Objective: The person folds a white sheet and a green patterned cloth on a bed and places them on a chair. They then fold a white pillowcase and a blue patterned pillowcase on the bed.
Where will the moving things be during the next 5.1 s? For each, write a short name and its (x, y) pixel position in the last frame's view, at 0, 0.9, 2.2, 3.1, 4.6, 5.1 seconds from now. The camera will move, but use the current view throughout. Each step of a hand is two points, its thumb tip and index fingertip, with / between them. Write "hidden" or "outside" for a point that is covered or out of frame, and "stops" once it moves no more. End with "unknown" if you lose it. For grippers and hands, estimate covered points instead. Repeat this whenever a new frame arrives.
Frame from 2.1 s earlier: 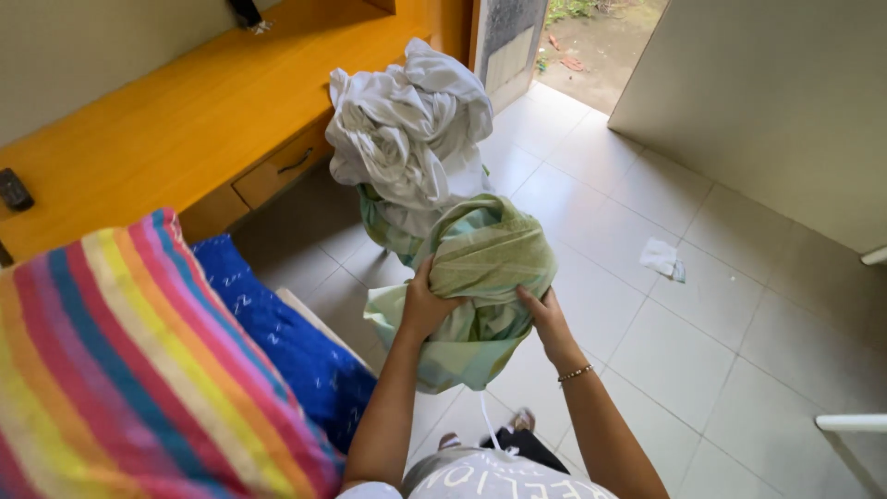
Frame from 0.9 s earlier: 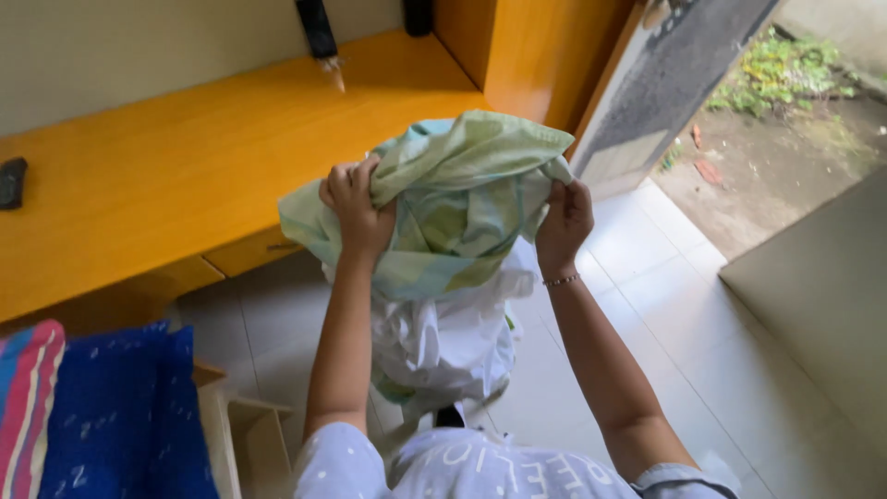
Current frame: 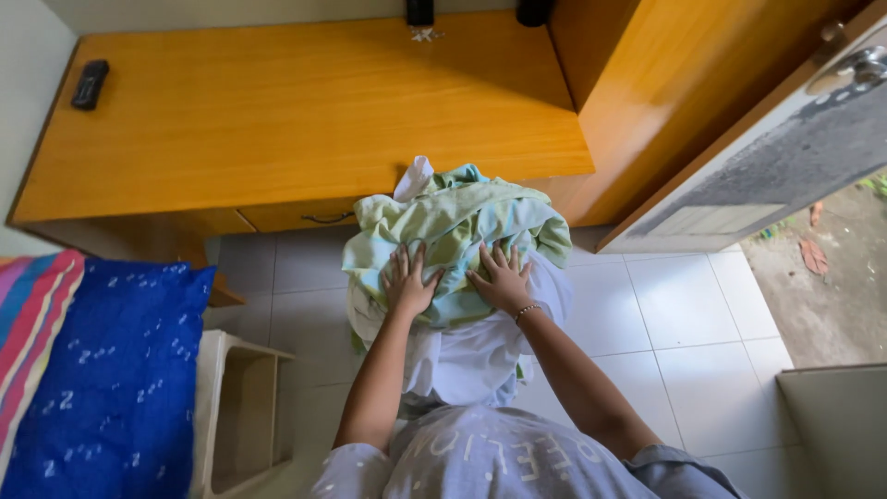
light green patterned cloth: (457, 238) (413, 305) hidden hidden hidden hidden
left hand: (442, 272)/(420, 243) (271, 454)/(269, 437) outside unknown
right hand: (469, 277)/(483, 246) (370, 388)/(357, 392) outside unknown

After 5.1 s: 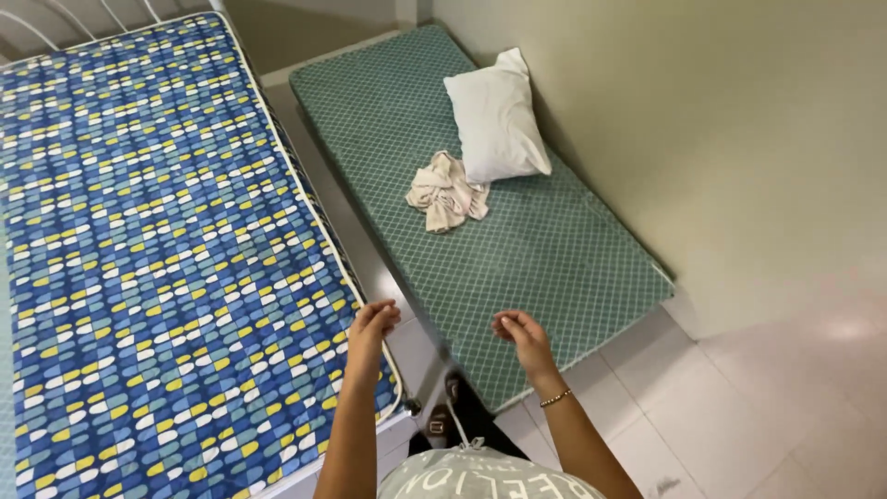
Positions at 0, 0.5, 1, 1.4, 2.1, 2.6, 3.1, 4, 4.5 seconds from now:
cream towel: (446, 191) (446, 191) (446, 191) (446, 191) (446, 191) (455, 192) (457, 127) (617, 179) outside
left hand: (388, 311)/(393, 304) (436, 210)/(441, 208) (431, 186)/(437, 186) (412, 164)/(416, 165) (408, 193)/(413, 193) (389, 198)/(392, 198) (456, 153)/(445, 120) (590, 105)/(598, 97) (685, 462)/(802, 389)
right hand: (507, 317)/(497, 317) (538, 215)/(527, 216) (527, 211)/(518, 212) (463, 184)/(471, 174) (445, 207)/(446, 203) (436, 194)/(436, 195) (467, 85)/(474, 83) (641, 236)/(645, 231) outside

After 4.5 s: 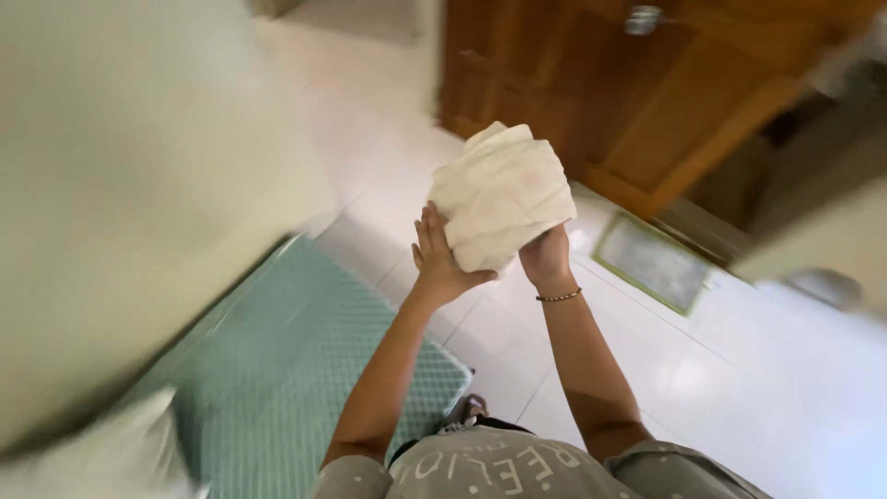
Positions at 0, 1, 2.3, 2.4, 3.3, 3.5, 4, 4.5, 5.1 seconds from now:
cream towel: (502, 197) outside outside outside outside outside outside outside outside
left hand: (492, 275)/(426, 207) (868, 331)/(862, 272) outside outside outside outside outside outside outside
right hand: (552, 199)/(530, 181) outside outside outside outside outside outside outside outside

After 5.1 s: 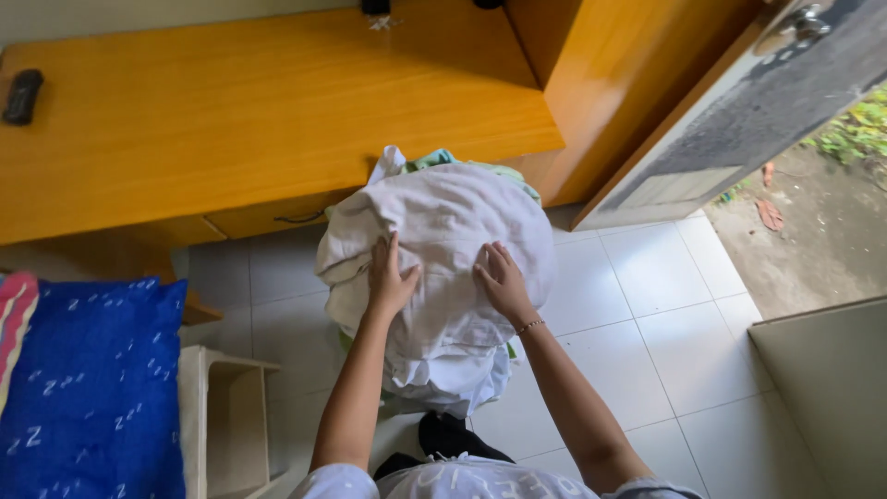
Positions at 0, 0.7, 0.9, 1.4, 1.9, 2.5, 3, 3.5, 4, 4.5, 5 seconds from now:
cream towel: (441, 249) (344, 314) (344, 314) hidden hidden hidden hidden hidden hidden hidden hidden
left hand: (419, 269)/(392, 235) outside outside outside outside unknown
right hand: (473, 270)/(483, 246) outside outside outside outside unknown

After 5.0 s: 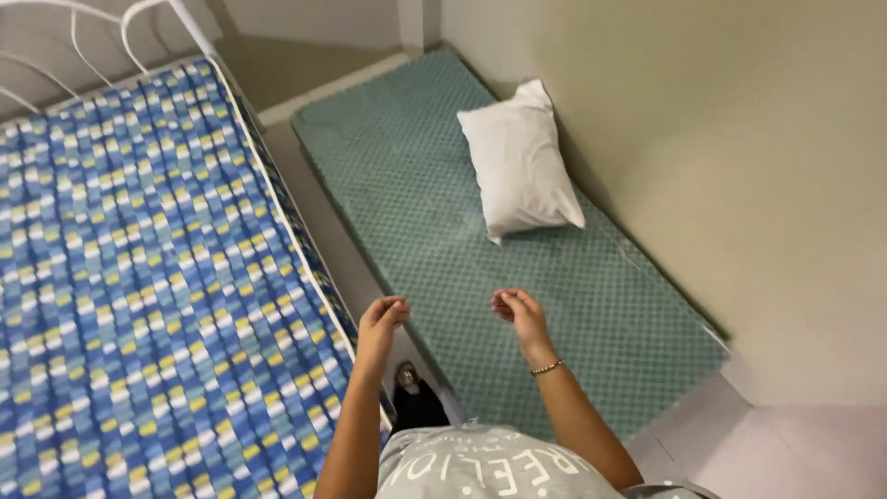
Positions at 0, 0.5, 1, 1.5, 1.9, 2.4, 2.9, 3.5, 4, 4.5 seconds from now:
white pillowcase: (520, 165) (520, 165) (520, 165) (520, 165) (520, 165) (520, 165) (508, 162) (546, 185) (567, 169) (567, 304)
left hand: (398, 302)/(404, 298) (362, 237)/(369, 237) (438, 184)/(444, 186) (472, 139)/(476, 144) (477, 127)/(480, 131) (451, 143)/(453, 149) (444, 138)/(446, 143) (481, 58)/(499, 73) (523, 74)/(537, 82) (508, 273)/(539, 278)
right hand: (507, 292)/(497, 293) (475, 242)/(467, 242) (532, 205)/(524, 205) (535, 168)/(531, 168) (512, 150)/(513, 150) (524, 138)/(555, 135) (507, 129)/(514, 131) (569, 164)/(573, 157) (535, 208)/(542, 210) (598, 329)/(604, 325)

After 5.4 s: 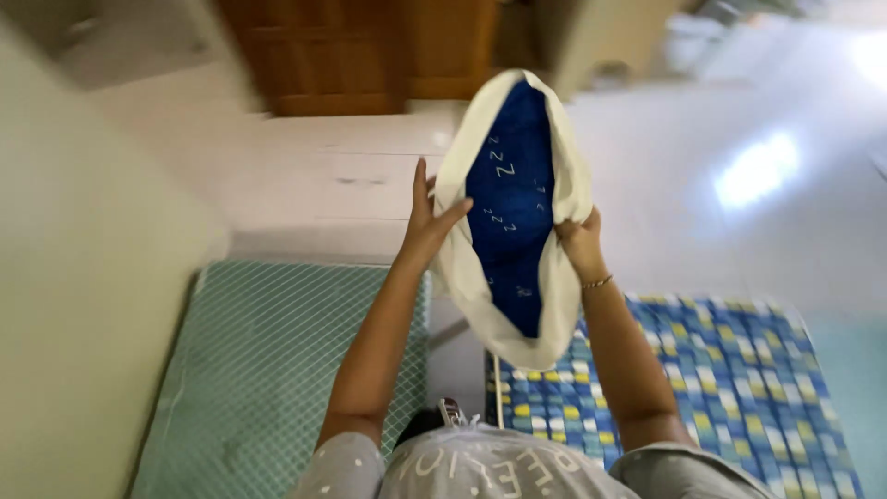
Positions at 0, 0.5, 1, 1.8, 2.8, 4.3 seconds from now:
white pillowcase: (478, 298) (587, 402) (638, 428) (680, 381) (668, 374) (622, 360)
blue pillow with Zzz print: (511, 205) (618, 339) (683, 403) (735, 372) (753, 386) (693, 274)
left hand: (468, 203)/(419, 163) (635, 244)/(618, 188) (705, 323)/(689, 334) (768, 305)/(731, 312) (760, 366)/(786, 325) (760, 361)/(751, 333)
right hand: (559, 219)/(554, 203) (673, 341)/(669, 317) (735, 422)/(754, 409) (767, 337)/(765, 360) (815, 379)/(806, 401) (698, 404)/(735, 381)

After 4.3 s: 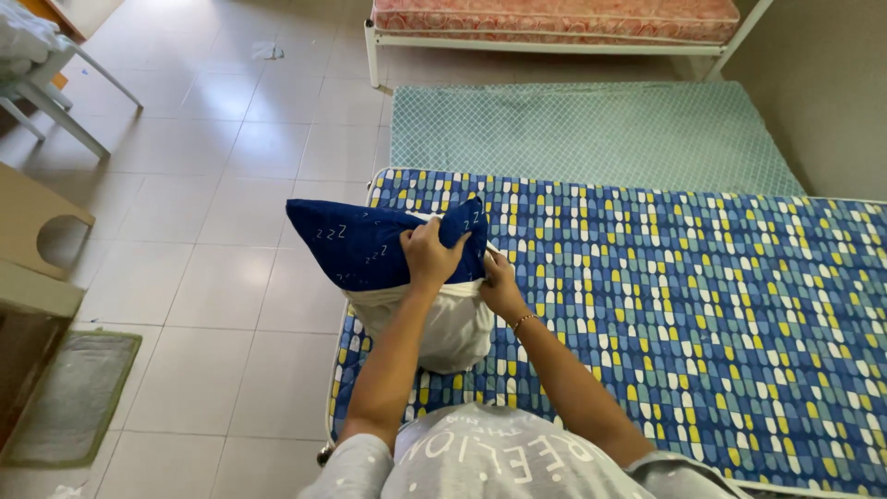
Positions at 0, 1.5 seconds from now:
white pillowcase: (437, 326) (445, 285)
blue pillow with Zzz print: (381, 247) (394, 342)
left hand: (470, 235)/(446, 229) (327, 281)/(280, 298)
right hand: (486, 281)/(475, 249) (430, 287)/(434, 280)

